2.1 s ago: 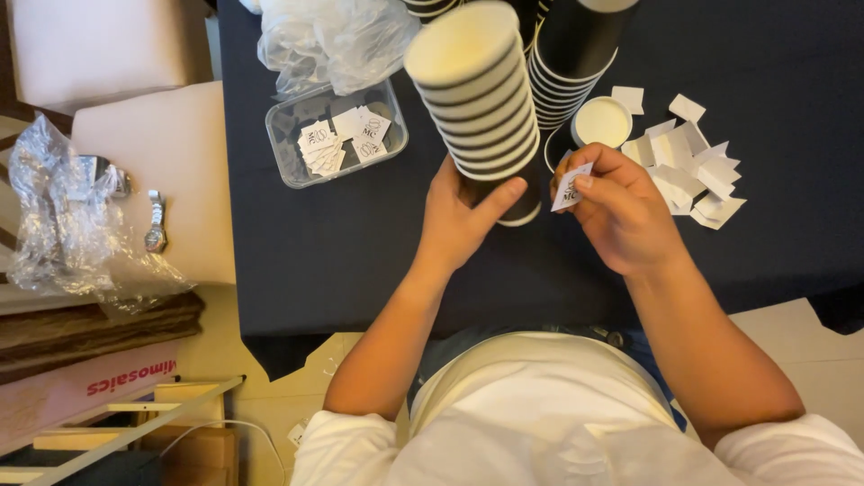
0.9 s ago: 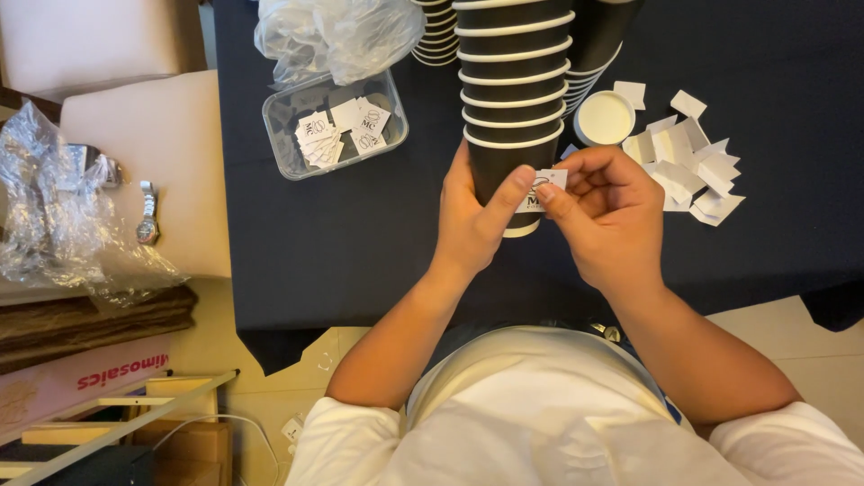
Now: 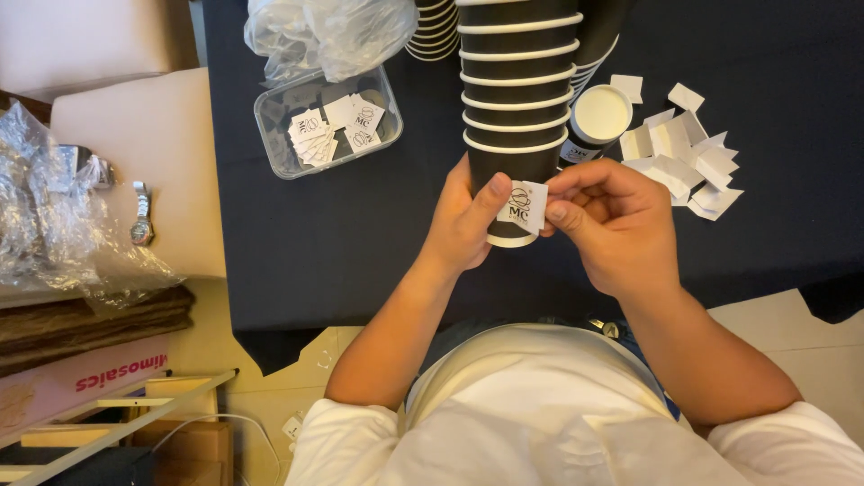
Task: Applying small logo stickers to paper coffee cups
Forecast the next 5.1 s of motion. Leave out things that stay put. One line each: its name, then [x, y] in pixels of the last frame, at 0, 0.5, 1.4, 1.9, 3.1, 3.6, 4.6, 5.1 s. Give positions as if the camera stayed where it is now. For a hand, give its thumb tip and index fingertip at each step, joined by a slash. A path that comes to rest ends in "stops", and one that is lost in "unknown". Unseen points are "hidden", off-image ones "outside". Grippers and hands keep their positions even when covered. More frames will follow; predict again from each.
stack of black paper cups: [516, 101] [511, 103] [512, 118] [388, 131] [506, 162] [500, 137] stops
black paper cup: [513, 193] [513, 200] [534, 222] [550, 211] [605, 134] stops
white MC logo sticker: [521, 205] [518, 205] [541, 224] [526, 244] hidden hidden [599, 166] [599, 166]
white MC logo sticker: hidden hidden hidden hidden [369, 112] [361, 108] [552, 227] [561, 233]
white sticker backing paper: [543, 207] [627, 172] [640, 187] stops
left hand: [507, 177]/[529, 149] [497, 185]/[527, 147] [519, 210]/[515, 125] [487, 209]/[423, 122] [377, 123]/[361, 95] [370, 118]/[364, 101] [568, 265]/[554, 252] [574, 277]/[566, 264]
right hand: [541, 203]/[549, 187] [650, 172]/[648, 160] [573, 191]/[529, 131] [529, 260]/[552, 180] [555, 206]/[586, 172] [491, 198]/[553, 112] [589, 262]/[652, 222] [590, 268]/[677, 219]

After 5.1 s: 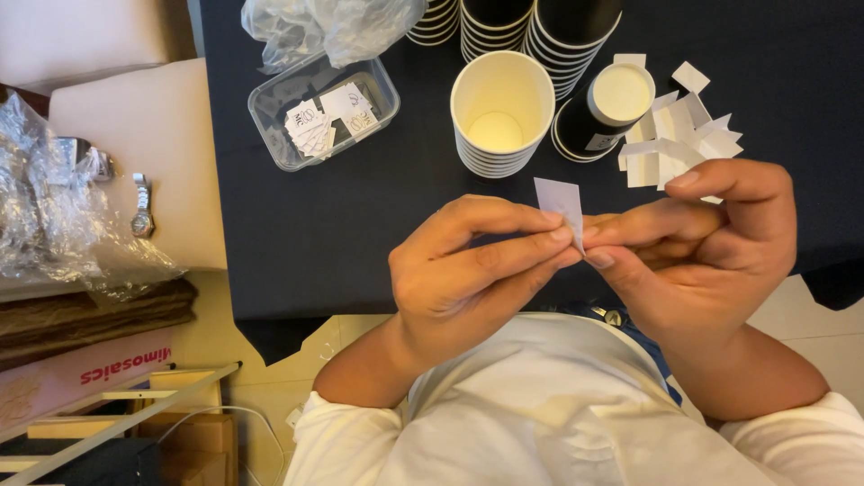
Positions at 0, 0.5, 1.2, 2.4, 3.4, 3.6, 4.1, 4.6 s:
white MC logo sticker: [562, 209] [561, 209] [556, 211] [553, 210] [544, 204] [545, 202] [552, 218] [562, 197]
left hand: [575, 253]/[567, 238] [572, 255]/[564, 241] [567, 255]/[558, 241] [560, 254]/[555, 240] [525, 208]/[529, 217] [535, 222]/[539, 220] [529, 218]/[526, 222] [545, 213]/[536, 214]
right hand: [592, 246]/[681, 193] [591, 249]/[678, 197] [584, 250]/[667, 202] [582, 250]/[675, 200] [560, 254]/[669, 169] [544, 237]/[640, 169] [592, 180]/[630, 128] [575, 189]/[642, 143]

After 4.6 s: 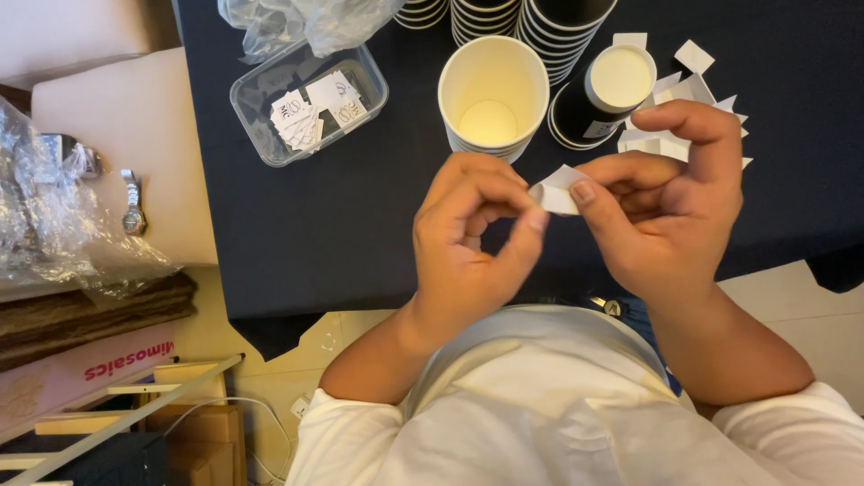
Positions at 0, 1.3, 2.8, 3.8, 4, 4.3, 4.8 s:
stack of black paper cups: [493, 97] [493, 97] [469, 81] [514, 88] [513, 85] [513, 87] [504, 87]
black paper cup: hidden hidden [491, 165] [516, 186] [515, 176] [515, 174] [510, 170]
white MC logo sticker: [559, 190] [553, 179] [586, 173] [575, 199] [551, 189] [541, 178] [532, 176]
left hand: [541, 208]/[531, 210] [552, 199]/[539, 176] [510, 162]/[481, 113] [533, 194]/[504, 115] [494, 139]/[503, 96] [509, 154]/[505, 106] [531, 157]/[499, 104]
right hand: [573, 180]/[644, 130] [564, 183]/[630, 108] [593, 166]/[589, 163] [580, 195]/[586, 189] [556, 187]/[569, 160] [543, 176]/[564, 155] [558, 168]/[555, 143]

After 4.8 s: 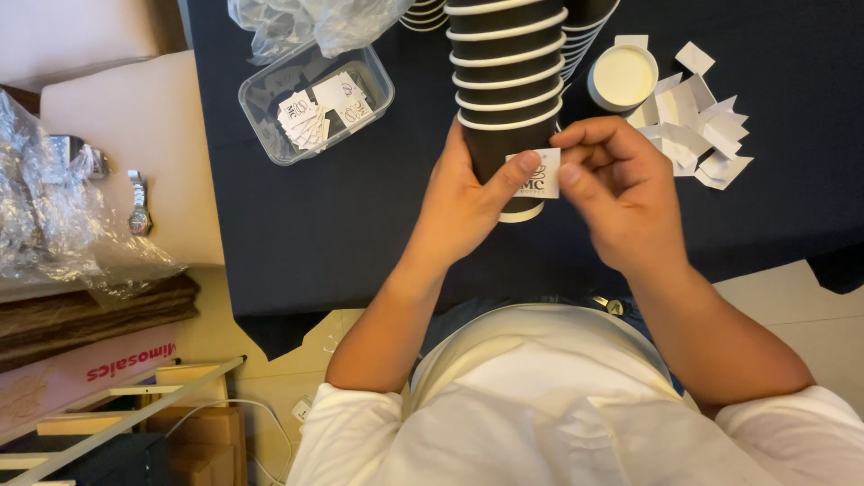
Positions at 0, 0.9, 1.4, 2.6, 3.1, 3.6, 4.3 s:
stack of black paper cups: [508, 88] [536, 94] [540, 91] [397, 108] [512, 146] [526, 124] [526, 124]
black paper cup: [513, 169] [534, 177] [538, 182] [544, 178] [763, 54] [611, 86] [618, 77]
white MC logo sticker: [535, 174] [548, 176] [552, 182] [534, 205] [753, 76] [585, 121] [601, 112]
left hand: [534, 156]/[503, 105] [535, 151]/[528, 103] [540, 158]/[527, 112] [437, 148]/[441, 116] [525, 202]/[490, 118] [446, 180]/[431, 94] [351, 93]/[355, 88]
right hand: [560, 166]/[558, 143] [657, 124]/[673, 98] [535, 218]/[578, 128] [555, 229]/[577, 163] [833, 73]/[817, 82] [598, 116]/[616, 33] [596, 184]/[633, 147]

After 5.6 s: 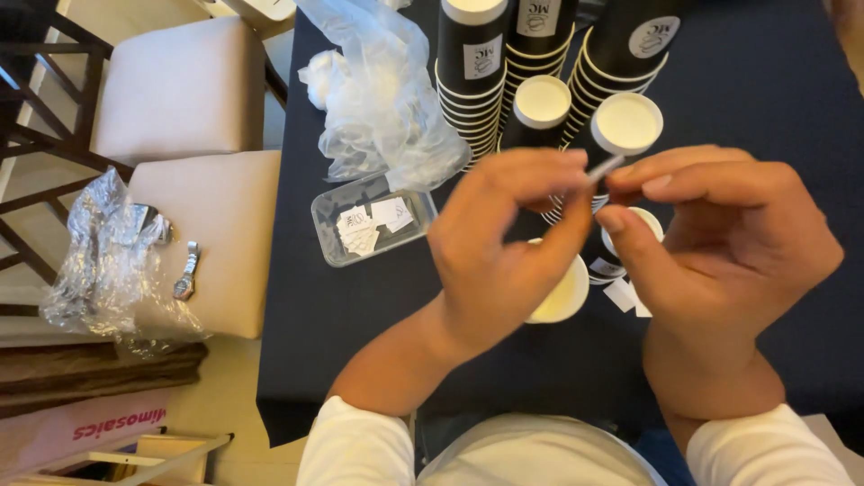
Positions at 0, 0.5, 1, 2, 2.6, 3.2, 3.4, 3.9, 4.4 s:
white MC logo sticker: [603, 169] [617, 166] [618, 183] [617, 182] [616, 179] [619, 178] [622, 177] [621, 181] [621, 166]
left hand: [595, 185]/[583, 180] [593, 229]/[620, 193] [615, 227]/[624, 211] [619, 231]/[626, 208] [617, 228]/[628, 205] [617, 240]/[630, 215] [617, 230]/[632, 214] [605, 214]/[609, 206] [605, 210]/[607, 200]
right hand: [598, 200]/[661, 189] [628, 197]/[725, 181] [626, 219]/[732, 192] [623, 217]/[668, 225] [623, 218]/[668, 215] [635, 227]/[762, 154] [629, 201]/[746, 158] [612, 209]/[751, 193] [608, 221]/[731, 152]

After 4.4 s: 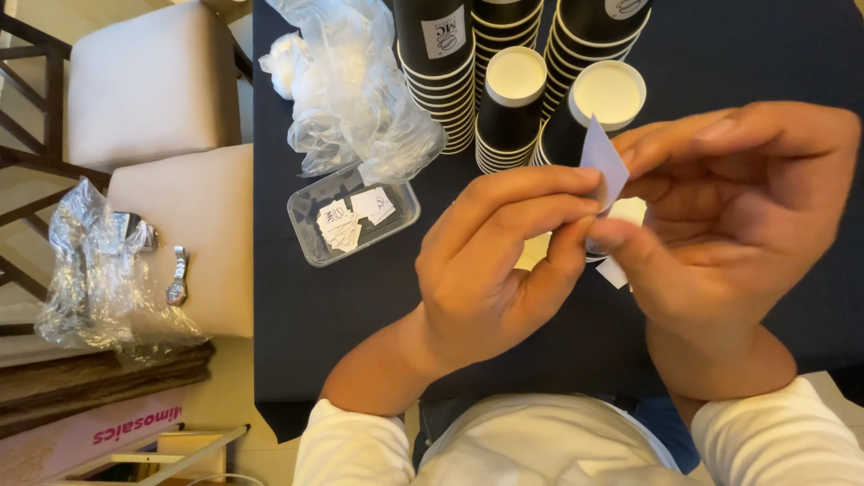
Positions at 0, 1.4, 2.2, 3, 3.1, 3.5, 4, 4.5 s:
stack of black paper cups: [536, 252] [536, 252] [536, 252] [536, 252] [536, 252] [509, 226] [515, 139] [479, 146]
white MC logo sticker: [603, 165] [574, 163] [587, 177] [641, 153] [638, 161] [602, 225] [594, 204] [577, 203]
left hand: [586, 218]/[588, 206] [551, 179]/[521, 130] [560, 177]/[561, 173] [525, 351]/[501, 198] [524, 342]/[491, 229] [525, 270]/[502, 215] [510, 153]/[534, 91] [529, 174]/[539, 118]
right hand: [592, 225]/[729, 142] [577, 198]/[662, 83] [565, 169]/[678, 111] [651, 164]/[620, 92] [649, 164]/[630, 100] [607, 222]/[612, 182] [585, 206]/[617, 173] [576, 199]/[606, 168]

